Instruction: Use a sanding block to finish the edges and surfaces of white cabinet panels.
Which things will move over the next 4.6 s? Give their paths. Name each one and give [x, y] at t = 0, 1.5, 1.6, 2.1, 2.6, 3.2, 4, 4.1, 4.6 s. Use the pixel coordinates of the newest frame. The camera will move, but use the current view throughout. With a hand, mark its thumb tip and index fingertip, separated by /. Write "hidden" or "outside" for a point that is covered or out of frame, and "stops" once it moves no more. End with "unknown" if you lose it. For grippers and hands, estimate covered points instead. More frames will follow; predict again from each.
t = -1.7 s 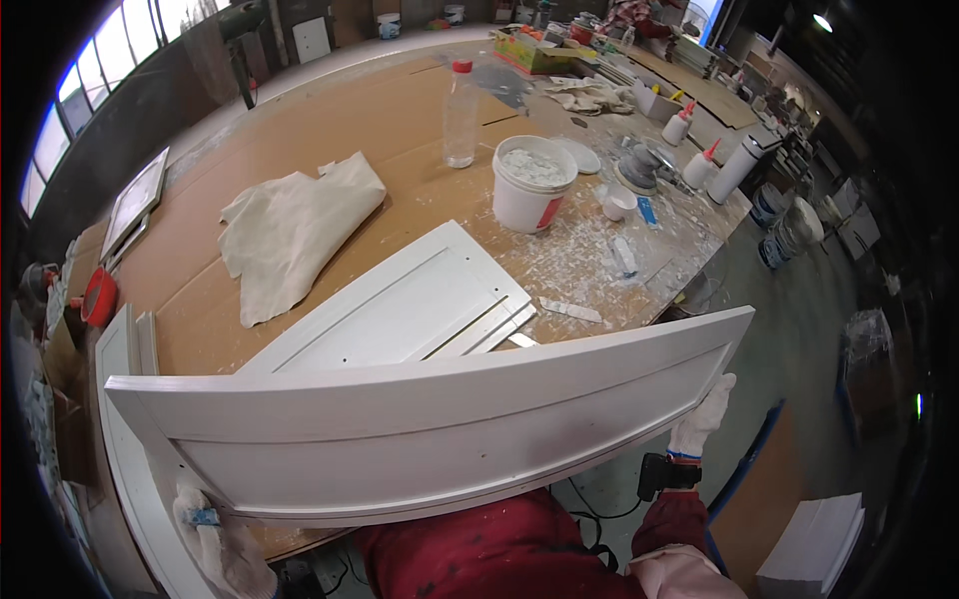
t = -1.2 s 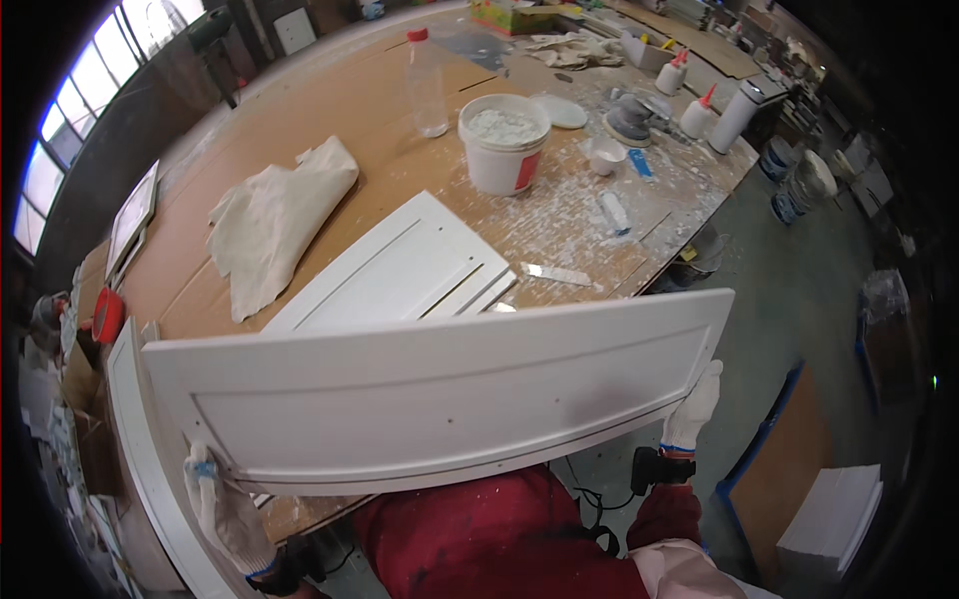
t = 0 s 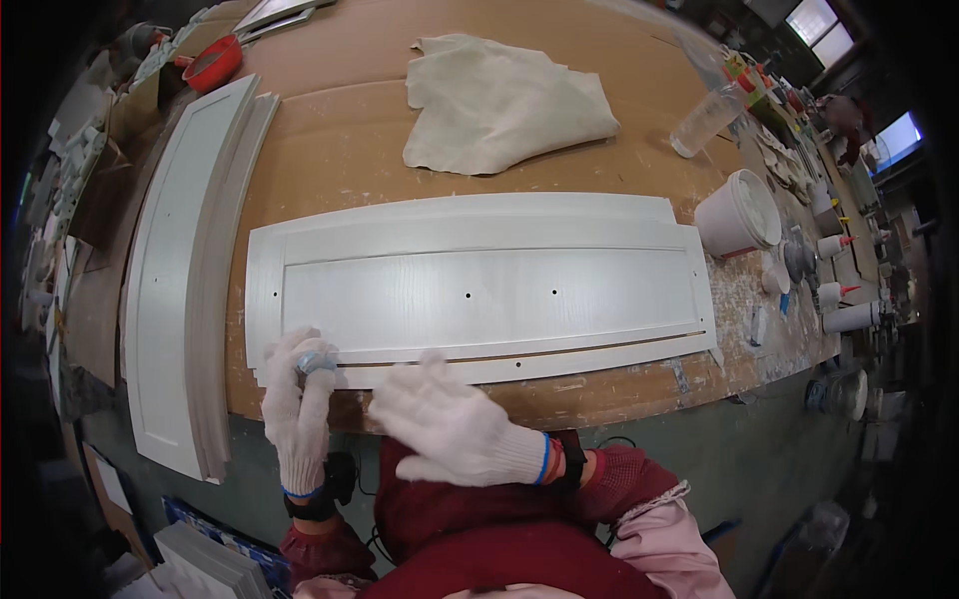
white grooved cabinet panel: [502, 299] [502, 299] [507, 296] [498, 294] [482, 274] [466, 270] [393, 298] [391, 300] [347, 297]
beige cloth: [502, 105] [502, 105] [502, 105] [502, 105] [502, 105] [493, 89] [301, 188] [293, 189] [550, 205]
small blue sanding block: [315, 361] [306, 359] [307, 359] [258, 361] [245, 338] [343, 354] [379, 357] stops
left hand: [316, 373]/[320, 350] [304, 371]/[307, 345] [304, 368]/[307, 343] [250, 365]/[245, 341] [245, 344]/[237, 323] [350, 354]/[338, 327] [371, 361]/[361, 327] stops
right hand: [395, 469]/[379, 412] [640, 297]/[662, 260] [696, 291]/[711, 268] [703, 295]/[708, 288] [697, 264]/[701, 256] [515, 148]/[505, 131] [314, 265]/[324, 254] [300, 267]/[311, 256] [632, 302]/[613, 288]

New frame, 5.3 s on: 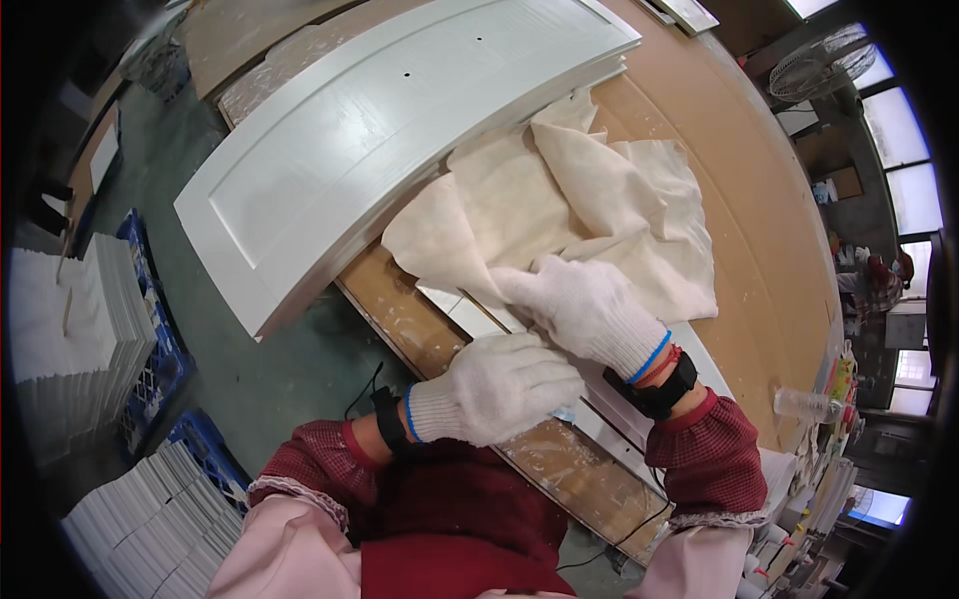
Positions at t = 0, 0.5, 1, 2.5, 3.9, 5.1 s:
white grooved cabinet panel: [614, 404] [600, 358] [605, 346] [592, 341] [643, 406] [653, 393]
beige cloth: [562, 210] [618, 190] [639, 222] [644, 217] [710, 273] [710, 273]
small blue sanding block: [565, 413] [565, 407] [555, 436] [509, 416] [644, 365] [571, 488]
left hand: [546, 405]/[572, 389] [544, 398]/[574, 381] [557, 421]/[561, 399] [501, 410]/[522, 384] [640, 357]/[655, 352] [553, 496]/[591, 486]
right hand: [531, 293]/[515, 274] [596, 253]/[585, 234] [660, 305]/[653, 273] [693, 302]/[727, 245] [677, 511]/[698, 503] [660, 517]/[678, 511]

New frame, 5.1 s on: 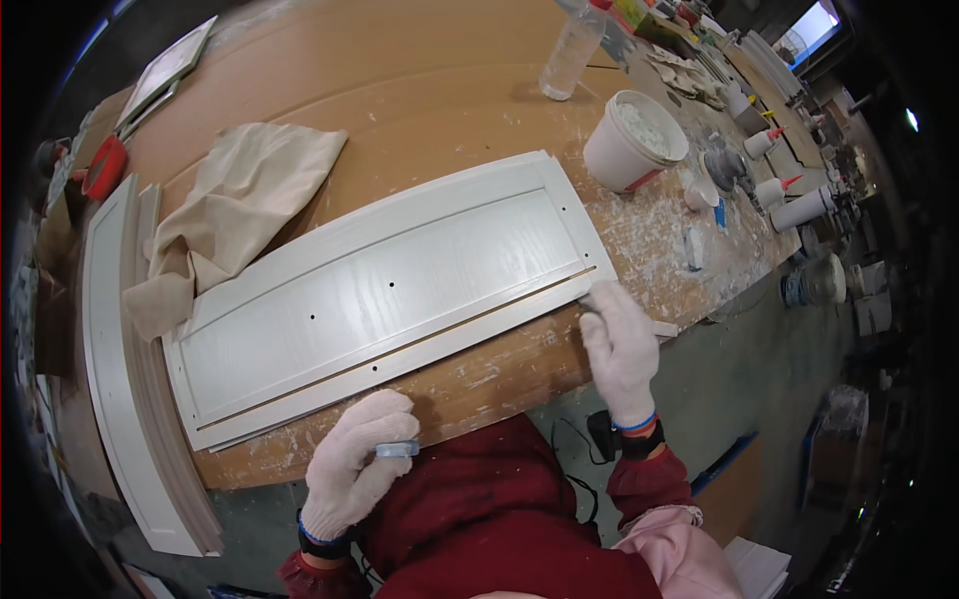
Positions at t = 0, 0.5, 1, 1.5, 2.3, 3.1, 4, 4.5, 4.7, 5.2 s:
white grooved cabinet panel: [367, 297] [367, 297] [367, 297] [363, 301] [359, 305] [359, 305] [362, 306] [363, 304] [363, 304] [360, 319]
small blue sanding block: [396, 448] [485, 408] [581, 356] [613, 280] [609, 272] [599, 255] [604, 256] [610, 243] [642, 251] [593, 196]
left hand: [399, 466]/[405, 428] [479, 423]/[493, 380] [469, 422]/[475, 383] [397, 367]/[400, 331] [397, 370]/[399, 330] [396, 368]/[398, 329] [395, 368]/[399, 327] [396, 365]/[400, 329] [394, 371]/[396, 331] [385, 385]/[386, 347]
right hand: [578, 322]/[591, 291] [482, 424]/[470, 382] [580, 364]/[579, 333] [610, 288]/[610, 268] [608, 277]/[606, 262] [597, 258]/[597, 247] [600, 261]/[600, 247] [606, 251]/[606, 237] [638, 253]/[637, 233] [597, 202]/[589, 180]

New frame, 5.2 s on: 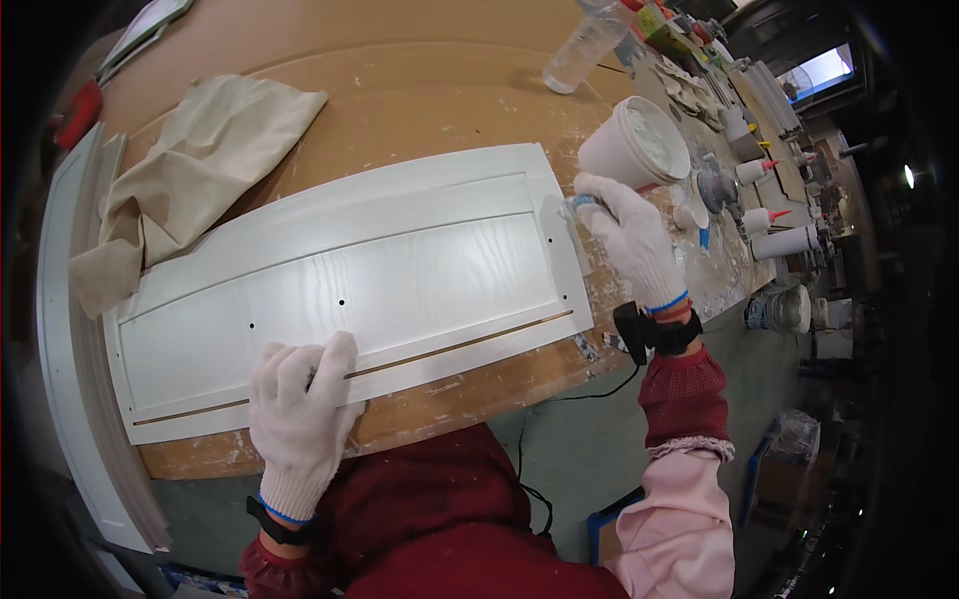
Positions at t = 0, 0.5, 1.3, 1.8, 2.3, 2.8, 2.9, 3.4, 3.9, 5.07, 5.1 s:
small blue sanding block: [583, 202] [566, 171] [537, 169] [537, 167] [542, 175] [531, 163] [528, 156] [533, 167] [592, 245] [606, 321] [599, 324]
right hand: [586, 210]/[581, 185] [563, 174]/[555, 159] [544, 172]/[534, 158] [539, 168]/[534, 157] [536, 179]/[535, 176] [525, 170]/[525, 167] [524, 159]/[524, 156] [527, 173]/[529, 173] [592, 250]/[588, 240] [599, 330]/[607, 306] [596, 330]/[604, 305]

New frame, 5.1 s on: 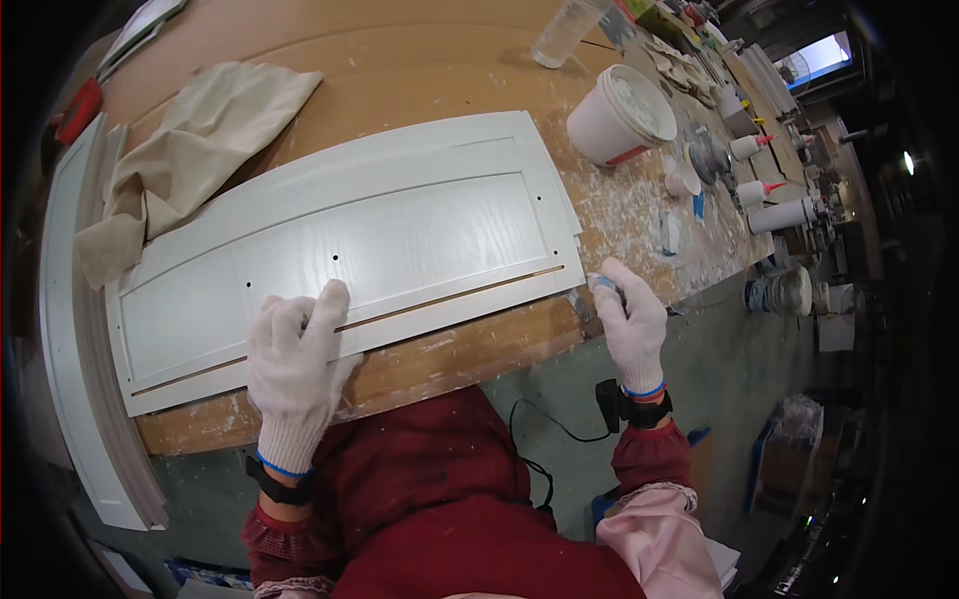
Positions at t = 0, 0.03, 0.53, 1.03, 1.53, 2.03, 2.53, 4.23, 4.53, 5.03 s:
white grooved cabinet panel: [307, 270] [308, 270] [308, 271] [318, 268] [327, 265] [327, 264] [329, 266] [323, 267] stops
small blue sanding block: [602, 283] [595, 286] [602, 280] [581, 279] [650, 186] [708, 194] [686, 219] [579, 224] [569, 223] [560, 200]
left hand: [346, 353]/[336, 294] [345, 353]/[335, 294] [346, 352]/[336, 293] [366, 342]/[359, 289] [372, 344]/[368, 290] [360, 338]/[365, 292] [358, 335]/[364, 288] [327, 360]/[320, 308] stops
right hand: [596, 293]/[603, 268] [593, 293]/[600, 267] [599, 286]/[604, 261] [579, 284]/[581, 253] [643, 191]/[643, 176] [698, 189]/[703, 185] [676, 223]/[680, 216] [574, 229]/[580, 205] [566, 228]/[569, 203] [554, 203]/[557, 183]

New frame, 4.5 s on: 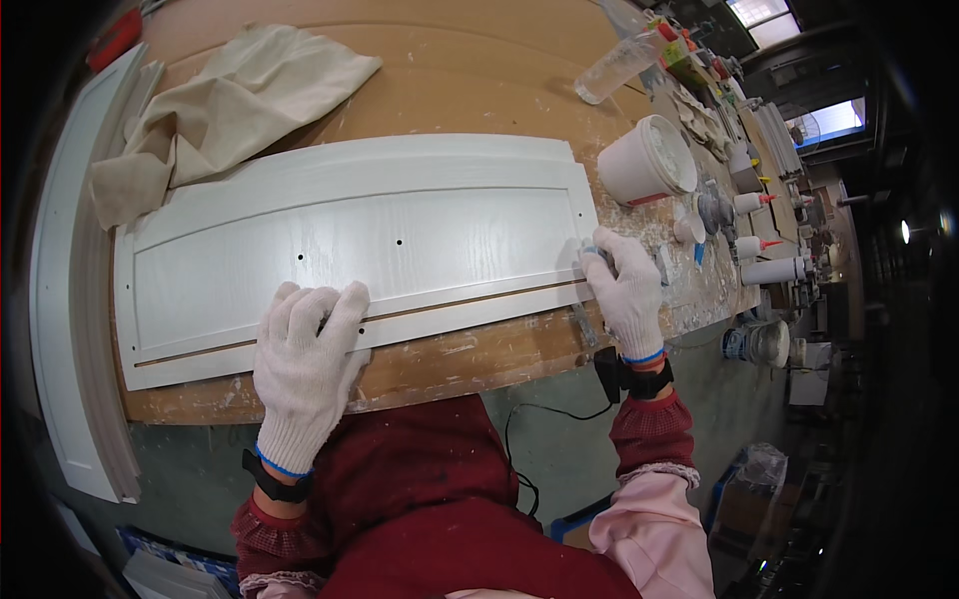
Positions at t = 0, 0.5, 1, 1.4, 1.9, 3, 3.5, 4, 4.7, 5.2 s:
small blue sanding block: [590, 253] [586, 230] [582, 193] [582, 187] [592, 190] [555, 172] [576, 160] [603, 159] [565, 153] [598, 158]
right hand: [587, 257]/[594, 234] [581, 232]/[586, 214] [573, 195]/[579, 181] [576, 187]/[581, 175] [584, 188]/[589, 178] [562, 161]/[557, 161] [578, 151]/[569, 158] [603, 152]/[602, 150] [564, 152]/[567, 147] [596, 153]/[600, 144]

